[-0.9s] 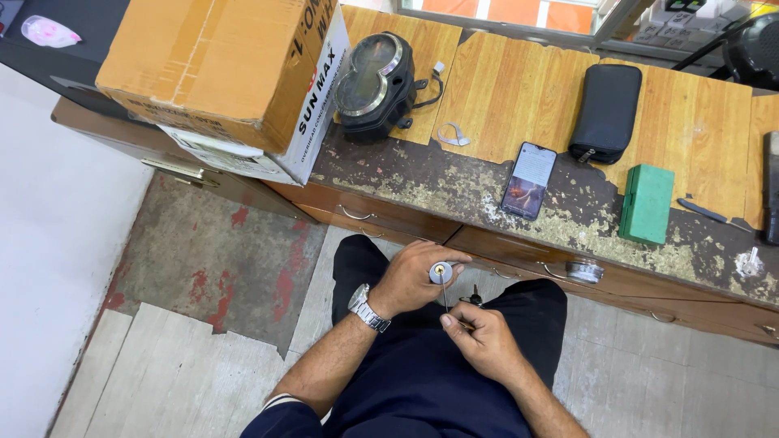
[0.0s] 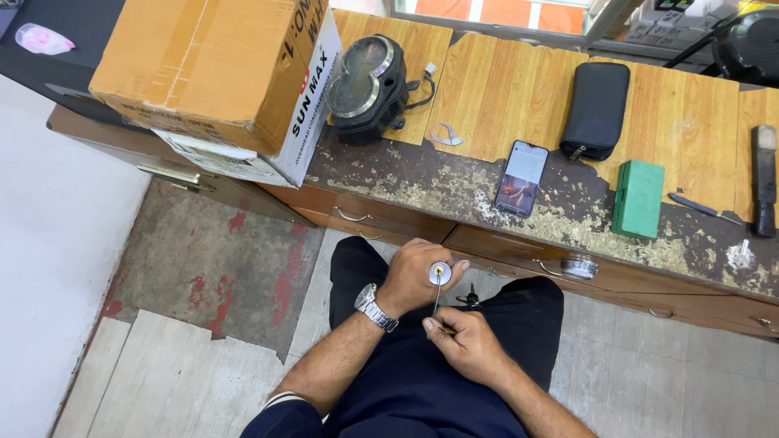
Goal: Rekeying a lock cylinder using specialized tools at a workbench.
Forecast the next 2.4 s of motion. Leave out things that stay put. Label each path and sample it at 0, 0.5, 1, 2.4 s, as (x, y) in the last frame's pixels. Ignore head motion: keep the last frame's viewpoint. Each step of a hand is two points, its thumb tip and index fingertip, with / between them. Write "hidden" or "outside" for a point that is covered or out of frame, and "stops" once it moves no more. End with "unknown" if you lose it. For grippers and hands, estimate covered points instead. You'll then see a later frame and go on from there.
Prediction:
thin metal pick tool: (435, 309) (434, 308) (435, 308) (463, 301)
left hand: (467, 263)/(444, 276) (468, 261)/(447, 274) (470, 261)/(448, 272) (465, 281)/(466, 260)
right hand: (425, 323)/(443, 342) (425, 323)/(440, 341) (425, 323)/(441, 341) (463, 313)/(466, 331)

